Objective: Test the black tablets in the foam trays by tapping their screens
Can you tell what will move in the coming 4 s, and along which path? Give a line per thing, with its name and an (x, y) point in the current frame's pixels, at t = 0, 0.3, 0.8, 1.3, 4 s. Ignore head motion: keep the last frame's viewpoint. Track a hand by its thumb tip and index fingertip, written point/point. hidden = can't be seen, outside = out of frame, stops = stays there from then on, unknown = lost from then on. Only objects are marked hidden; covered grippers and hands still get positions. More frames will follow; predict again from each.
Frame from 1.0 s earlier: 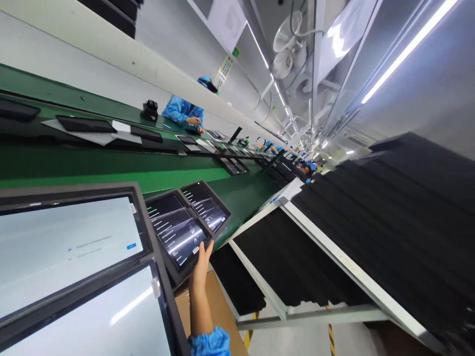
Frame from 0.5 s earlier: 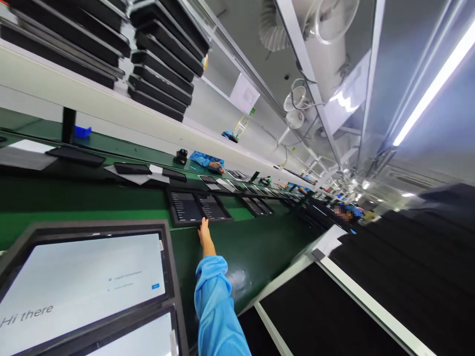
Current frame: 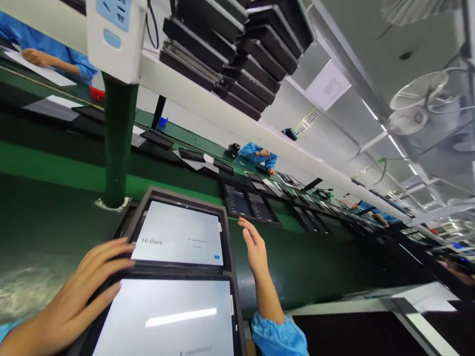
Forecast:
black foam tray with two tablets: (178, 272) (178, 272) (178, 272) (178, 272) (159, 286)
left hand: (117, 274)/(138, 253) (150, 223)/(160, 212) (136, 237)/(153, 221) (133, 250)/(148, 250) (74, 309)/(99, 267)
right hand: (244, 231)/(237, 224) (216, 228)/(209, 221) (212, 230)/(214, 215) (214, 240)/(227, 216) outside/(225, 335)

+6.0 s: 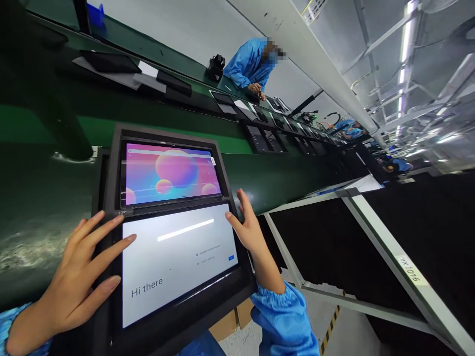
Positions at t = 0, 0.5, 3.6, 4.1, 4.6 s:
black foam tray with two tablets: (175, 215) (175, 215) (178, 215) (253, 202) (262, 188)
left hand: (113, 266)/(131, 238) (104, 274)/(126, 244) unknown
right hand: (227, 213)/(238, 189) (225, 209)/(236, 187) (241, 233)/(229, 230) (287, 230)/(280, 228) (270, 208)/(262, 206)

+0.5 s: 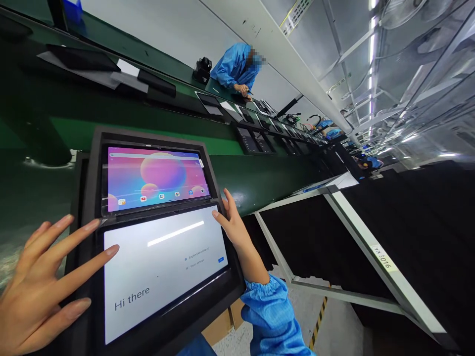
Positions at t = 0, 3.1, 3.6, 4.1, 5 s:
black foam tray with two tablets: (161, 220) (166, 218) (241, 201) (250, 187) (237, 174)
right hand: (213, 210)/(224, 187) (229, 232)/(219, 230) (274, 226)/(268, 225) (258, 206)/(251, 205) (109, 259)/(118, 240)

